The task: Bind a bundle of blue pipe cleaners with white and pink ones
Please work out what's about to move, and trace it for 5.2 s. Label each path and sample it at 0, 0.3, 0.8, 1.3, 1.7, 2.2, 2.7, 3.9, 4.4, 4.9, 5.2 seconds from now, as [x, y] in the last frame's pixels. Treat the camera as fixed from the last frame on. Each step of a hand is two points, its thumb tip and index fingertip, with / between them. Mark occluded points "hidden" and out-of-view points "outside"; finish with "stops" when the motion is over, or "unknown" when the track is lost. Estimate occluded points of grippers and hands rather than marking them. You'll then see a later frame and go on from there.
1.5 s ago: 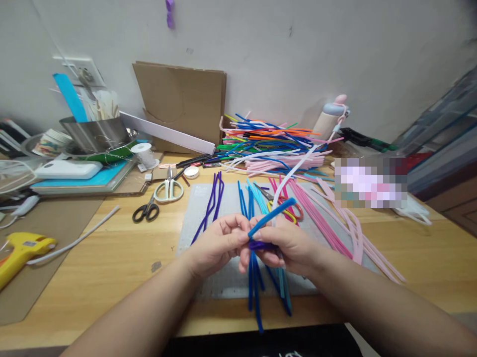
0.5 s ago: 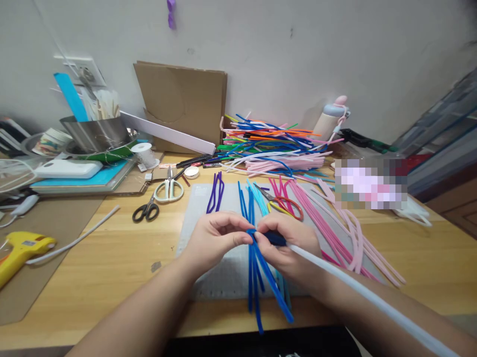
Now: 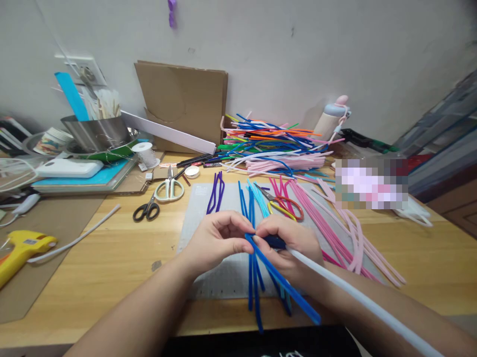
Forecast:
blue and purple pipe cleaner bundle with white stem: [268, 242] [269, 244] [269, 248] [266, 244] [262, 238] [249, 213] [248, 212] [248, 221] [232, 211] [235, 220] [235, 217]
left hand: [253, 252]/[251, 234] [253, 249]/[250, 236] [252, 247]/[248, 240] [250, 236]/[249, 235] [250, 230]/[249, 229] [234, 208]/[230, 210] [233, 208]/[231, 212] [237, 226]/[250, 217] [239, 214]/[239, 211] [241, 213]/[239, 215] [239, 213]/[236, 216]
right hand: [257, 239]/[258, 242] [259, 240]/[257, 244] [256, 243]/[256, 249] [254, 240]/[258, 245] [251, 238]/[258, 239] [260, 213]/[256, 210] [259, 212]/[259, 211] [252, 216]/[251, 222] [254, 232]/[255, 239] [240, 222]/[242, 228] [242, 221]/[243, 225]

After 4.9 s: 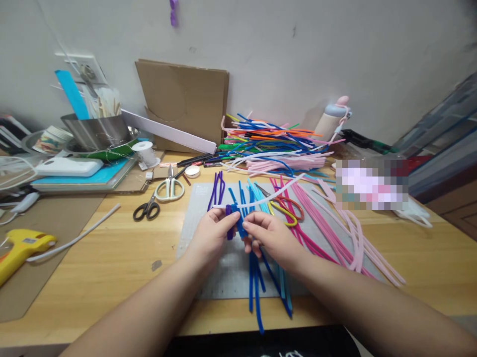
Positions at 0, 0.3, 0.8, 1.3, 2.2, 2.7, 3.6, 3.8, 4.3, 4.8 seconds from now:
blue and purple pipe cleaner bundle with white stem: [236, 220] [236, 217] [239, 220] [238, 220] [237, 215] [238, 218] [244, 227] [245, 229] [245, 233] [244, 234]
left hand: [242, 213]/[239, 215] [240, 213]/[237, 216] [242, 213]/[240, 217] [240, 214]/[237, 214] [240, 213]/[234, 211] [238, 212]/[235, 208] [247, 220]/[244, 220] [251, 225]/[250, 224] [250, 227]/[251, 227] [249, 227]/[250, 228]
right hand: [241, 222]/[242, 228] [242, 221]/[243, 225] [243, 223]/[242, 221] [242, 227]/[236, 220] [238, 229]/[236, 235] [237, 230]/[240, 240] [255, 225]/[255, 232] [249, 221]/[246, 217] [254, 225]/[248, 220] [253, 226]/[248, 227]

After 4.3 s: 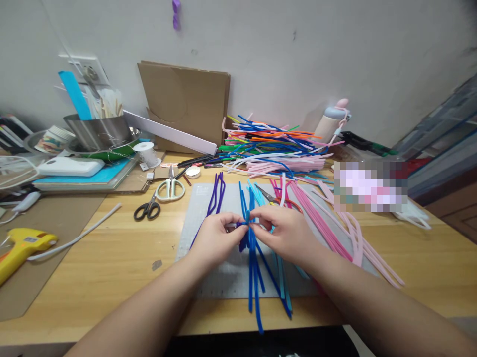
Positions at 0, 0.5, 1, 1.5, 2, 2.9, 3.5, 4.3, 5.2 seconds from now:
blue and purple pipe cleaner bundle with white stem: [245, 233] [245, 235] [245, 238] [246, 240] [246, 243] [246, 243] [246, 241] [248, 234] [239, 221]
left hand: [250, 228]/[251, 228] [250, 228]/[250, 229] [248, 232]/[248, 234] [248, 234]/[249, 235] [249, 236]/[249, 239] [251, 234]/[248, 237] [248, 227]/[245, 233] [251, 237]/[252, 240] [239, 211]/[234, 210]
right hand: [254, 225]/[249, 221] [254, 226]/[248, 227] [257, 230]/[249, 230] [255, 229]/[251, 231] [253, 239]/[252, 234] [254, 237]/[252, 233] [256, 228]/[246, 228] [251, 224]/[262, 233] [243, 230]/[246, 241]

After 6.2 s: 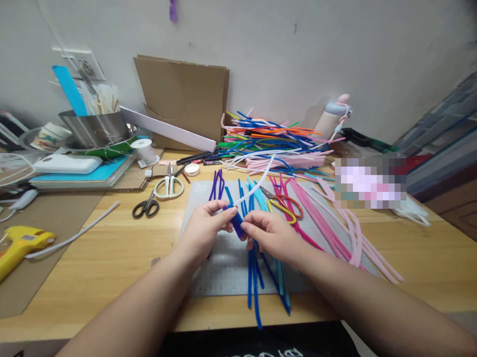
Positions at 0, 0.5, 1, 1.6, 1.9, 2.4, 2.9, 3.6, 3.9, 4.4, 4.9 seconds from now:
blue and purple pipe cleaner bundle with white stem: [238, 221] [238, 220] [240, 222] [246, 232] [243, 235] [247, 232] [246, 235] [244, 242] [243, 242] [243, 235] [246, 225]
left hand: [237, 210]/[233, 210] [237, 211]/[233, 209] [239, 210]/[237, 209] [251, 227]/[252, 230] [250, 223]/[249, 227] [249, 227]/[251, 229] [249, 227]/[251, 232] [248, 229]/[245, 238] [248, 229]/[246, 238] [246, 223]/[246, 230] [245, 223]/[247, 228]
right hand: [240, 226]/[241, 234] [238, 227]/[239, 240] [244, 228]/[250, 238] [253, 219]/[256, 224] [254, 223]/[249, 224] [250, 229]/[253, 230] [253, 233]/[255, 232] [256, 231]/[254, 232] [257, 233]/[253, 232] [252, 225]/[254, 229] [248, 222]/[249, 220]

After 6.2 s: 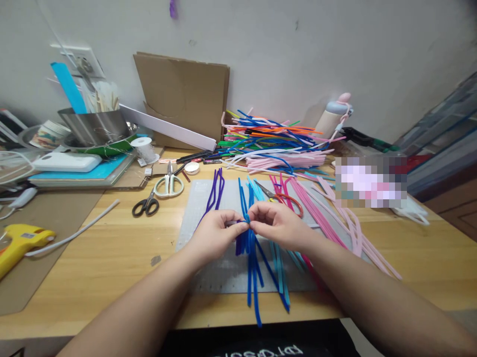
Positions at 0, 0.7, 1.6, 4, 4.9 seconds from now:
blue and purple pipe cleaner bundle with white stem: [244, 235] [247, 237] [247, 246] [247, 220] [251, 226]
red and yellow handled scissors: [282, 199] [282, 199] [282, 199] [288, 191] [276, 216]
left hand: [248, 226]/[247, 232] [247, 234]/[251, 237] [250, 236]/[254, 240] [234, 206]/[233, 208] [238, 212]/[245, 212]
right hand: [251, 228]/[251, 225] [251, 223]/[257, 233] [257, 239]/[259, 243] [283, 193]/[291, 195] [277, 227]/[280, 210]

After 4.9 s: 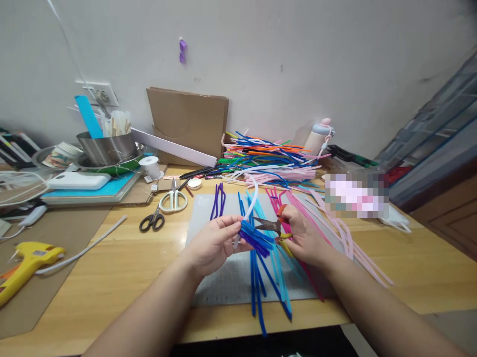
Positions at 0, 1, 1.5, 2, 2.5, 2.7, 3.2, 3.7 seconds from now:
red and yellow handled scissors: [276, 227] [265, 226] [263, 225] [265, 224] [266, 228] [263, 226] [278, 209] hidden
left hand: [243, 224]/[249, 224] [246, 227]/[247, 226] [244, 225]/[245, 226] [244, 225]/[245, 225] [250, 229]/[249, 230] [248, 229]/[247, 228] [247, 224]/[248, 224] [251, 231]/[252, 232]
right hand: [276, 237]/[278, 221] [265, 236]/[267, 218] [267, 233]/[265, 218] [268, 233]/[267, 217] [260, 233]/[266, 225] [260, 231]/[264, 226] [270, 212]/[281, 215] [264, 227]/[256, 221]

